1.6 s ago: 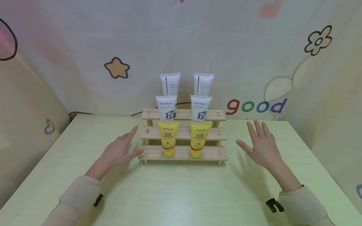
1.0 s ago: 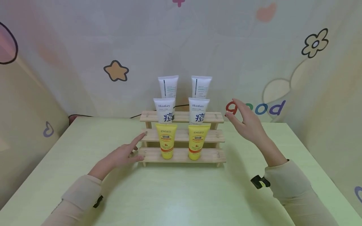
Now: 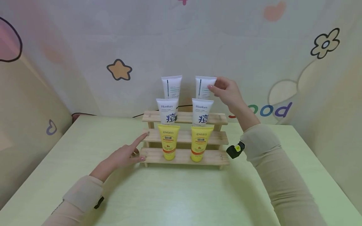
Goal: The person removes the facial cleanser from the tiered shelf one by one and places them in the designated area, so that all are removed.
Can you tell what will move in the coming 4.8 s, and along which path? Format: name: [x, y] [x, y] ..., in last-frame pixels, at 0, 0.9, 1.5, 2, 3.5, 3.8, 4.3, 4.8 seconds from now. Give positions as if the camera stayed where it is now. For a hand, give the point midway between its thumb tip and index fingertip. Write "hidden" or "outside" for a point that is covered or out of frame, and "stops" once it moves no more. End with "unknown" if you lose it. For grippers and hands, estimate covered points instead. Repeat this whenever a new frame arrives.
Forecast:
white cleanser tube with green cap: [204, 93] [226, 100] [247, 117] [246, 135] [239, 151] stops
right hand: [208, 85] [232, 86] [252, 100] [247, 118] [251, 98] [241, 89] [216, 78] [191, 75]

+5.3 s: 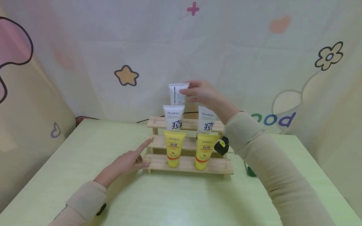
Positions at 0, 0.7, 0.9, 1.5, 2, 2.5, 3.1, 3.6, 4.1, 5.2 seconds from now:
white cleanser tube with green cap: [178, 100] [180, 101] [184, 100] [219, 87] [248, 101] [269, 126] [272, 151] [267, 157] hidden [273, 158]
right hand: [182, 91] [182, 93] [187, 89] [220, 77] [250, 87] [268, 109] [268, 133] [266, 140] unknown

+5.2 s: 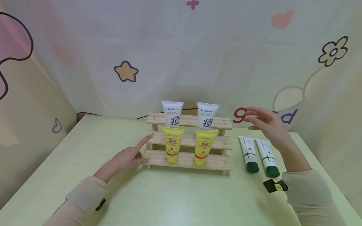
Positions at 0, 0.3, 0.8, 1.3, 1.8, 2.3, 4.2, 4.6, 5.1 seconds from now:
white and blue Hankey cleanser tube: [206, 121] [206, 121] [206, 121] [208, 121] [229, 124] [269, 130] [290, 159] stops
right hand: [243, 113] [229, 111] [211, 109] [211, 110] [233, 110] [271, 114] [286, 137] [285, 125] [262, 117]

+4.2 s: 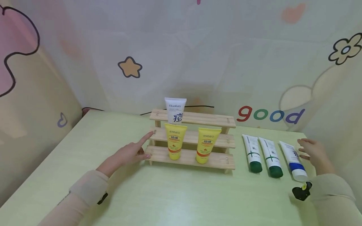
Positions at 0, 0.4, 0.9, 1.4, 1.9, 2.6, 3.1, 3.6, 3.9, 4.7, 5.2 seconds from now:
white and blue Hankey cleanser tube: [175, 116] [175, 116] [175, 116] [175, 116] [175, 116] [175, 116] [175, 117] [197, 110] [222, 112] [250, 160] [252, 190]
right hand: [292, 137] [291, 125] [267, 117] [238, 112] [213, 109] [185, 107] [180, 110] [202, 101] [226, 104] [252, 143] [250, 168]

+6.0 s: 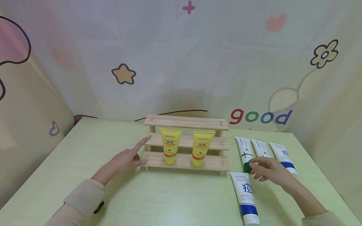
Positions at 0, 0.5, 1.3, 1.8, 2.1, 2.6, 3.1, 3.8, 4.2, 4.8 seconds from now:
yellow cleanser tube: [200, 149] [200, 149] [201, 149] [220, 152] [238, 155] [259, 166] [267, 181] [265, 192] [269, 201] [269, 197]
right hand: [245, 160] [222, 142] [201, 140] [220, 141] [236, 144] [256, 152] [261, 164] [260, 170] [261, 177] [271, 164]

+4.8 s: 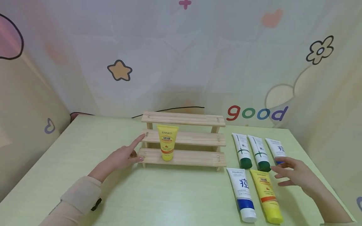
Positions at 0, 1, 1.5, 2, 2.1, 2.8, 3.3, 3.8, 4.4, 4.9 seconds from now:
yellow cleanser tube: [167, 143] [167, 143] [167, 143] [168, 142] [168, 143] [192, 138] [222, 135] [253, 141] [285, 167] [292, 190]
right hand: [267, 160] [204, 133] [179, 134] [170, 137] [171, 137] [194, 131] [222, 127] [252, 131] [280, 151] [289, 172]

